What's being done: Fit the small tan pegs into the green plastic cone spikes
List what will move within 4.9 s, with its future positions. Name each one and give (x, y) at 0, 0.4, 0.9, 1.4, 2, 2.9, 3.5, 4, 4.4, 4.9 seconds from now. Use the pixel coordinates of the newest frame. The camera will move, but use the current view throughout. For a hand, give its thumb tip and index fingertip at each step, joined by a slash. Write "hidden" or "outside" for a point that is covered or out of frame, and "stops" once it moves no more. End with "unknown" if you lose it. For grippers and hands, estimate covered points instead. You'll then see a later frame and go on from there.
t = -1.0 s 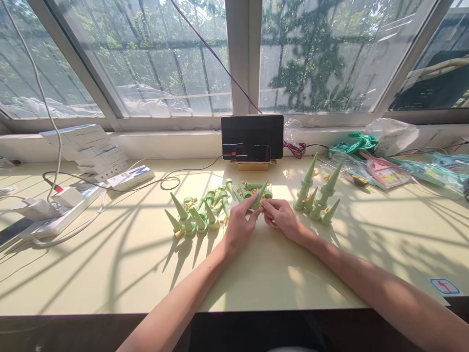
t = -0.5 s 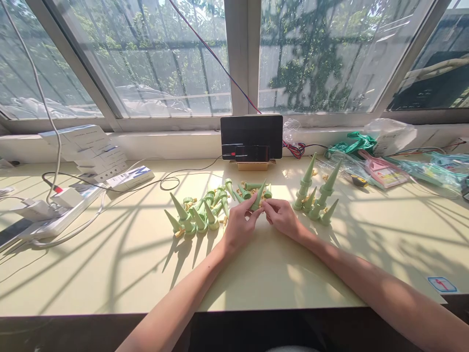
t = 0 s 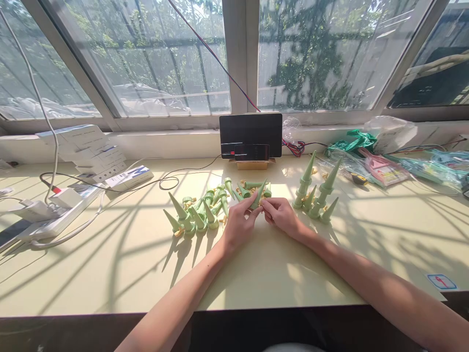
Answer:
left hand: (262, 208)/(261, 191) (261, 208)/(261, 191) (262, 208)/(261, 192) (261, 208)/(262, 192) (261, 208)/(261, 191) (259, 202)/(261, 194) (257, 201)/(260, 196) (257, 199)/(259, 197) (262, 204)/(261, 199) (263, 207)/(261, 199)
right hand: (260, 201)/(270, 216) (260, 201)/(271, 215) (261, 200)/(268, 216) (261, 201)/(270, 216) (261, 203)/(271, 216) (255, 206)/(263, 215) (255, 205)/(263, 215) (266, 192)/(265, 205) (265, 192)/(266, 206) (259, 200)/(260, 204)

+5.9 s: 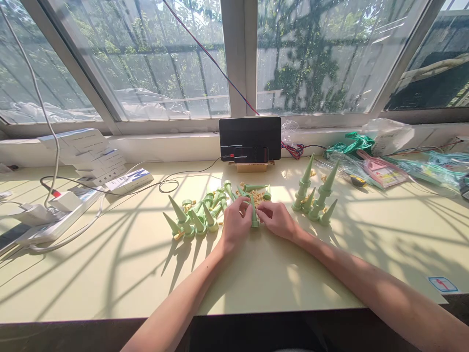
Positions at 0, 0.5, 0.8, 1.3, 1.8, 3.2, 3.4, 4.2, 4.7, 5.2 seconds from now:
left hand: (252, 205)/(254, 202) (250, 204)/(251, 201) (249, 204)/(250, 201) (241, 200)/(244, 198) (249, 203)/(251, 202) (269, 235)/(275, 239) (273, 243)/(279, 248) (273, 243)/(280, 249) (272, 241)/(276, 249) (271, 239)/(273, 247)
right hand: (257, 211)/(257, 219) (256, 215)/(258, 223) (258, 212)/(258, 219) (267, 198)/(266, 202) (269, 198)/(266, 197) (263, 202)/(254, 198) unknown

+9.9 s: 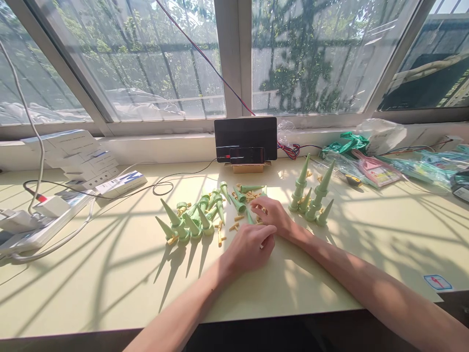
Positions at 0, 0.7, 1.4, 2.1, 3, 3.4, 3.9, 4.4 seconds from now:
left hand: (265, 238)/(265, 247) (264, 238)/(264, 246) (263, 232)/(271, 238) (262, 231)/(270, 236) (258, 226)/(265, 230) (219, 208)/(223, 204) (198, 204)/(197, 195) (199, 205)/(201, 199)
right hand: (254, 208)/(250, 210) (257, 203)/(254, 205) (258, 201)/(257, 196) (260, 200)/(257, 196) (260, 200)/(254, 200) (260, 199)/(254, 199) (260, 199)/(254, 201) (259, 200)/(254, 203)

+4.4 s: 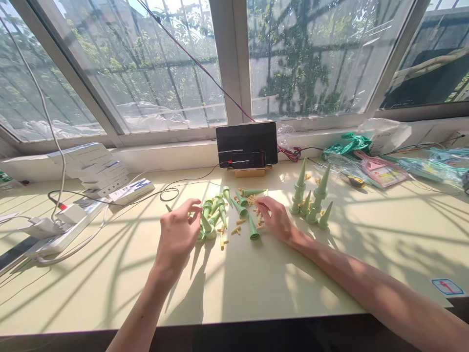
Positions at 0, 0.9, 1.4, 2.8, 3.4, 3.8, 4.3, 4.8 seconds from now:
left hand: (202, 210)/(204, 204) (211, 211)/(209, 219) (210, 210)/(210, 204) (254, 197)/(254, 203) (253, 202)/(243, 215) (250, 202)/(240, 216) (246, 209)/(241, 215) (258, 215)/(255, 221)
right hand: (260, 204)/(256, 207) (259, 205)/(255, 208) (258, 205)/(254, 208) (264, 201)/(257, 202) (266, 198)/(262, 204) (261, 200)/(263, 210) stops

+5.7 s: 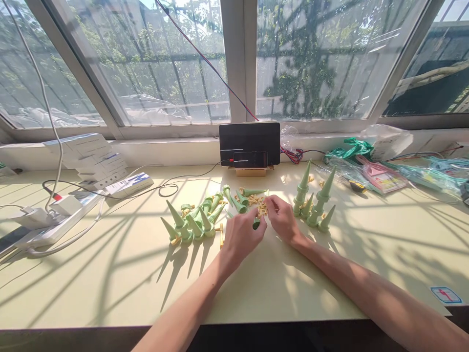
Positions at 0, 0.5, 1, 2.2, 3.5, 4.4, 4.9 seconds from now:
green plastic cone spike: (253, 219) (251, 203) (246, 198) (244, 195) (245, 198) stops
small tan peg: hidden (267, 200) (264, 200) (257, 201) (255, 203) stops
left hand: (260, 218)/(258, 224) (257, 204)/(252, 205) (257, 201)/(254, 203) (253, 200)/(250, 205) (259, 204)/(256, 209) (260, 202)/(255, 210) (258, 202)/(254, 214)
right hand: (267, 198)/(265, 208) (269, 197)/(266, 203) (268, 200)/(266, 200) (261, 205)/(259, 203) stops

